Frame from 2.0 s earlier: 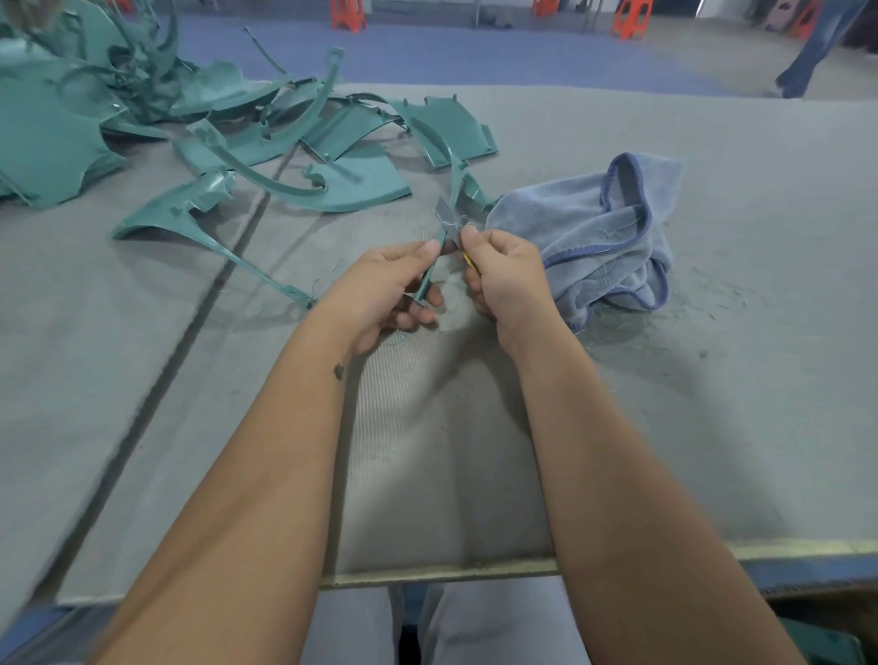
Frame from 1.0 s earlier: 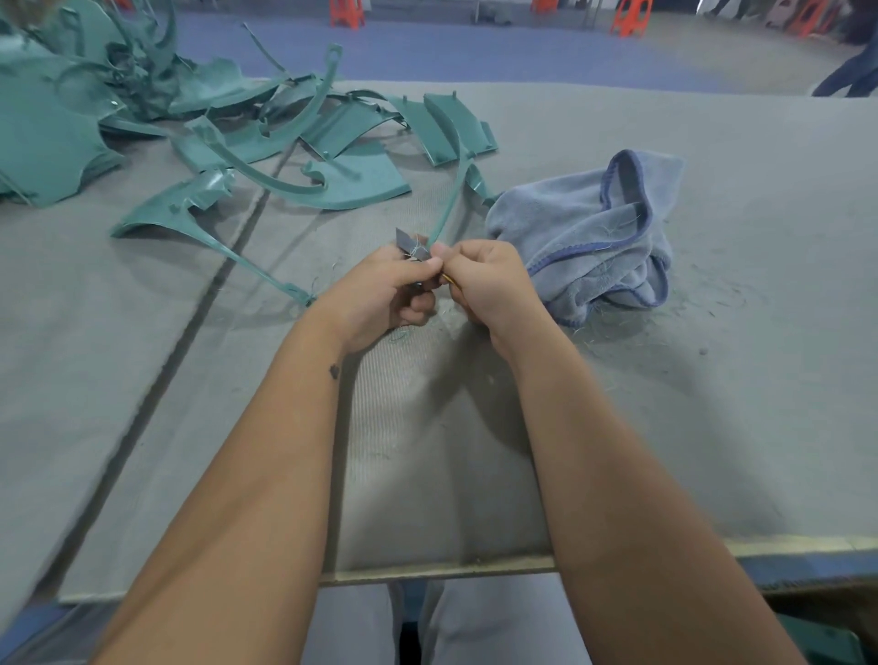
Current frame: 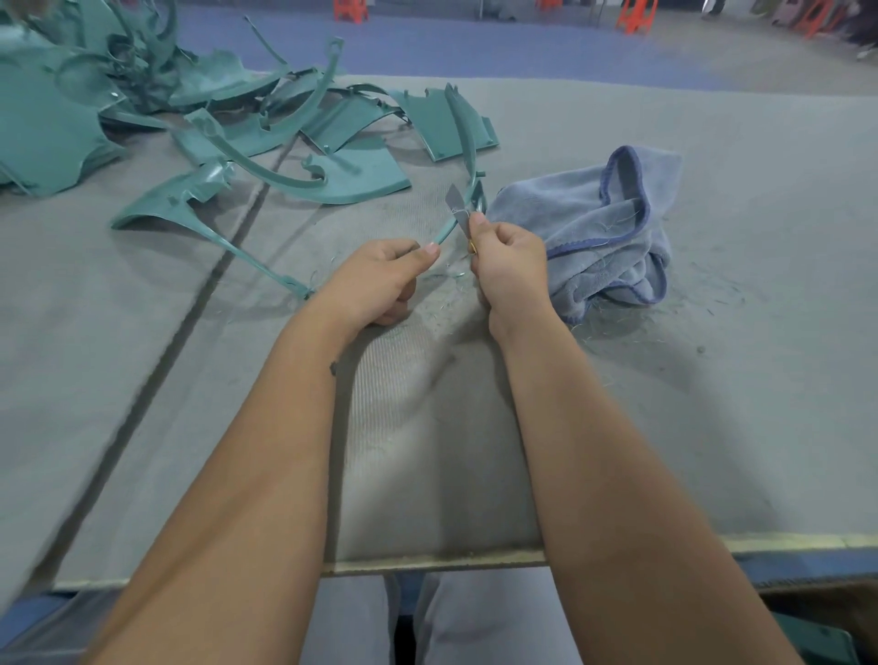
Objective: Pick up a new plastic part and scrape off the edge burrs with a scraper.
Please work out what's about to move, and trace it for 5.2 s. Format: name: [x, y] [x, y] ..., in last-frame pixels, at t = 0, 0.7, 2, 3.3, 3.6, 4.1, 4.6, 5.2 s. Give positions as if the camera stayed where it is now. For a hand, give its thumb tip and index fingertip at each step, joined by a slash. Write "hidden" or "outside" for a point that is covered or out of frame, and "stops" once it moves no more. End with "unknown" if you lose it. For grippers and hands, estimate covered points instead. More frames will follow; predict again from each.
teal plastic panel with long curved arm: [472, 178] [467, 191] [461, 201] [469, 197] [473, 190] [476, 183] [472, 170] [468, 199]
yellow-handled scraper blade: [464, 222] [442, 226] [433, 225] [448, 220] [461, 220] [469, 215] [468, 209] [448, 232]
left hand: [435, 247]/[406, 270] [416, 262]/[437, 244] [413, 264]/[419, 251] [456, 216]/[442, 250] [447, 213]/[433, 257] [448, 221]/[433, 253] [440, 225]/[430, 265] [448, 255]/[443, 244]
right hand: [476, 216]/[485, 255] [455, 226]/[458, 256] [445, 227]/[442, 254] [463, 221]/[481, 260] [474, 213]/[488, 254] [482, 211]/[475, 242] [481, 203]/[474, 234] [458, 227]/[462, 256]

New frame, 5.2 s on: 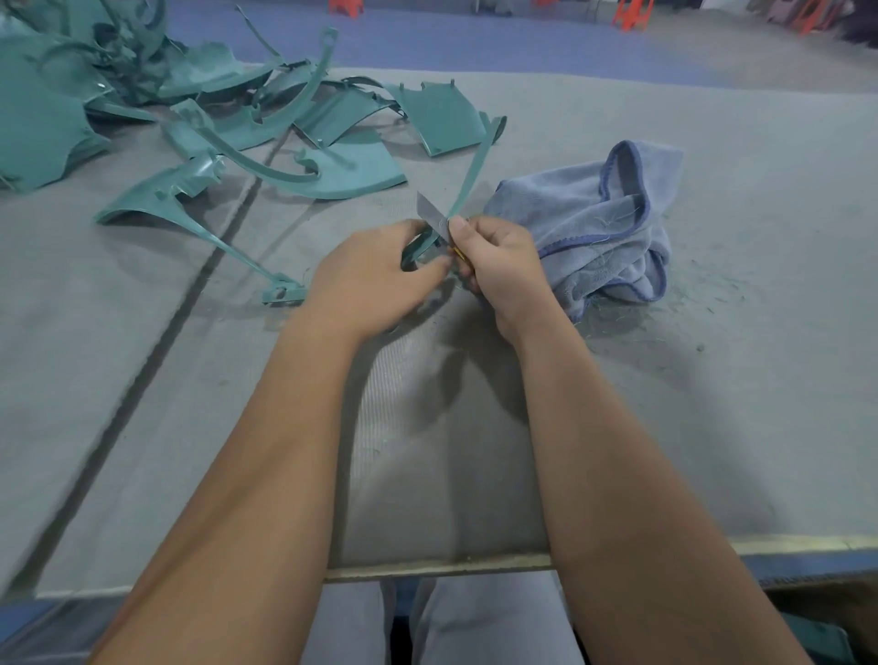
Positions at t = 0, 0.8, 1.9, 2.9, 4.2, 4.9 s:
teal plastic panel with long curved arm: [464, 195] [457, 190] [454, 205] [453, 201] [424, 191] [431, 207]
yellow-handled scraper blade: [443, 229] [429, 214] [526, 190] [495, 162] [451, 259] [458, 271]
blue-grey cloth: [599, 225] [599, 225] [599, 225] [599, 225] [599, 225] [568, 229]
left hand: [444, 253]/[438, 241] [439, 225]/[443, 264] [427, 224]/[432, 232] [425, 226]/[432, 236] [389, 206]/[393, 250] [391, 225]/[406, 213]
right hand: [454, 224]/[458, 254] [448, 223]/[439, 231] [505, 190]/[516, 192] [504, 149]/[500, 199] [479, 221]/[484, 251] [618, 203]/[628, 208]

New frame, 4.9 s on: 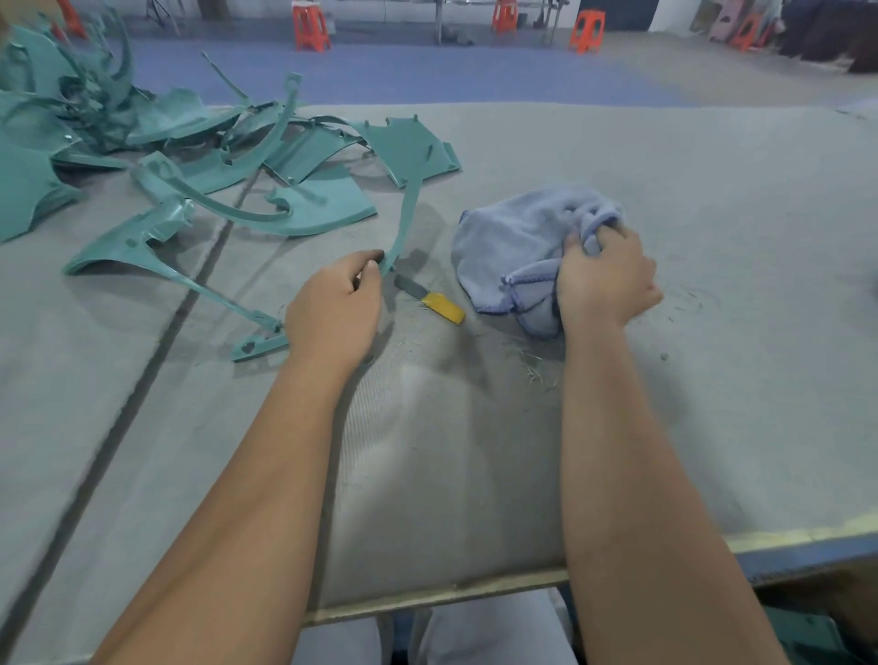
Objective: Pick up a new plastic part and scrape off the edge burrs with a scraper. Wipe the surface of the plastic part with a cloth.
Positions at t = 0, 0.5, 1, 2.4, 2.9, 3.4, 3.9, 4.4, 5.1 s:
teal plastic panel with long curved arm: [401, 240] [362, 215] [381, 231] [358, 186] [381, 189] [454, 173] [428, 114] [409, 207] [406, 224]
blue-grey cloth: [531, 254] [515, 272] [492, 280] [525, 225] [500, 260] [475, 294] [454, 292] [520, 253] [464, 298]
left hand: [362, 260]/[377, 247] [373, 230]/[349, 214] [381, 279]/[373, 246] [365, 226]/[355, 187] [352, 223]/[362, 200] [446, 242]/[450, 241] [391, 148]/[398, 161] [373, 230]/[377, 230] [389, 264]/[387, 285]
right hand: [575, 226]/[587, 230] [388, 293]/[394, 317] [545, 266]/[544, 262] [600, 180]/[579, 162] unknown

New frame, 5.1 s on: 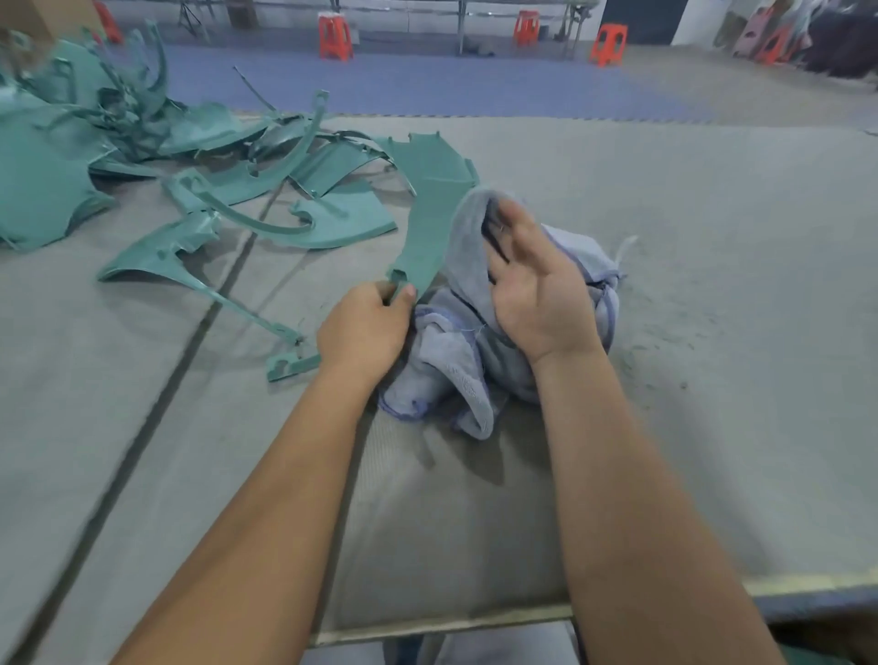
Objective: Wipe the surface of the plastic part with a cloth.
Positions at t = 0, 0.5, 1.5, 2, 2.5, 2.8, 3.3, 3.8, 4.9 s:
teal plastic panel with long curved arm: [427, 244] [436, 210] [394, 244] [331, 237] [340, 225] [364, 265] [364, 299] [388, 308] [383, 315]
blue-grey cloth: [483, 322] [536, 305] [481, 328] [483, 318] [477, 348] [480, 334] [528, 318] [539, 316] [541, 314]
left hand: [408, 283]/[405, 303] [414, 277]/[394, 277] [349, 252]/[345, 241] [282, 240]/[275, 239] [279, 243]/[276, 248] [302, 243]/[296, 250] [329, 239]/[358, 225] [329, 247]/[364, 254] [344, 234]/[375, 263]
right hand: [506, 227]/[488, 204] [442, 259]/[464, 248] [524, 240]/[567, 222] [555, 228]/[539, 230] [427, 290]/[447, 273] [524, 228]/[527, 221] [371, 307]/[374, 308] [444, 245]/[443, 262] [408, 252]/[423, 283]

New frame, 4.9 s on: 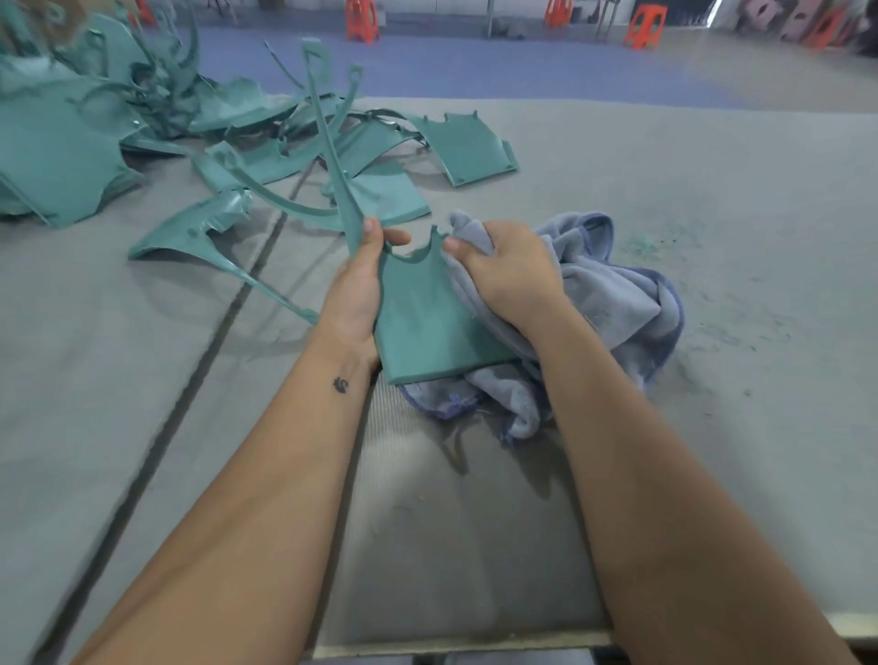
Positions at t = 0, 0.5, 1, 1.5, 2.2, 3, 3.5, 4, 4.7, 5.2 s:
teal plastic panel with long curved arm: [418, 304] [417, 312] [413, 311] [415, 314] [350, 271] [340, 305] [347, 314] [420, 301] [399, 315] [421, 315]
blue-grey cloth: [590, 308] [581, 307] [541, 341] [548, 340] [514, 306] [519, 318] [525, 296] [544, 301] [554, 316] [542, 353]
left hand: [381, 217]/[414, 248] [380, 213]/[413, 247] [377, 216]/[410, 252] [377, 219]/[405, 251] [267, 204]/[312, 229] [312, 202]/[334, 253] [315, 201]/[337, 252] [370, 211]/[386, 249] [360, 219]/[382, 256] [384, 197]/[414, 250]
right hand: [447, 238]/[462, 271] [430, 261]/[432, 231] [436, 300]/[439, 248] [449, 270]/[458, 268] [598, 219]/[608, 252] [599, 219]/[575, 201] [603, 195]/[596, 199] [595, 187]/[599, 105] [425, 265]/[447, 284] [454, 260]/[465, 268]

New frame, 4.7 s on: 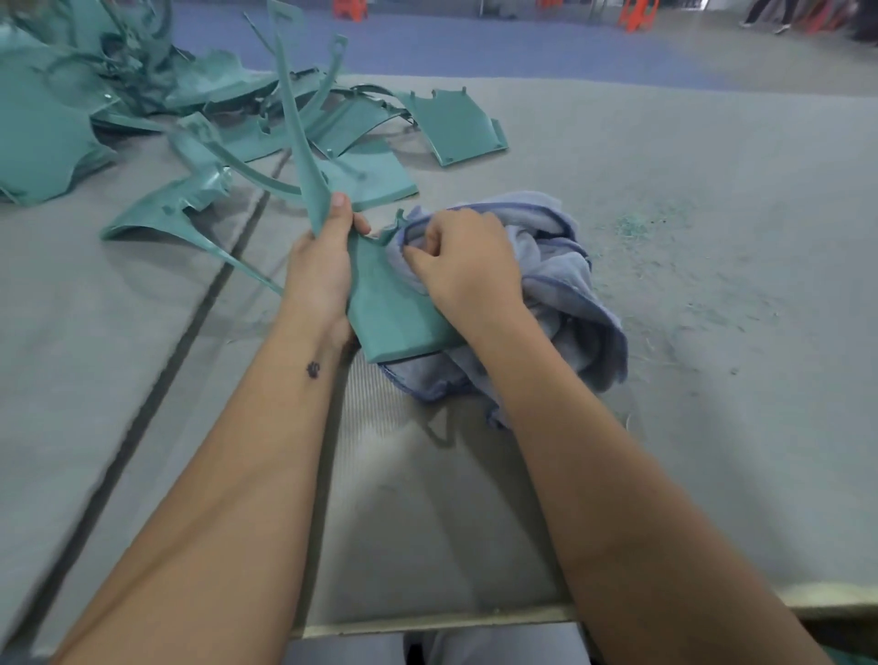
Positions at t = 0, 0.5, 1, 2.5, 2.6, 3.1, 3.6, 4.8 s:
teal plastic panel with long curved arm: [384, 295] [406, 293] [401, 289] [407, 284] [403, 286] [393, 286] [393, 290] [350, 266]
blue-grey cloth: [542, 295] [529, 331] [525, 342] [572, 296] [529, 352] [519, 350] [516, 351] [528, 291]
left hand: [343, 195]/[366, 233] [367, 170]/[398, 226] [352, 179]/[382, 227] [373, 179]/[387, 223] [365, 178]/[379, 227] [357, 181]/[372, 226] [363, 181]/[378, 229] [313, 209]/[368, 208]
right hand: [411, 243]/[433, 262] [440, 237]/[451, 245] [448, 234]/[460, 252] [442, 220]/[446, 236] [447, 225]/[435, 233] [439, 238]/[450, 257] [427, 235]/[452, 253] [381, 269]/[398, 300]

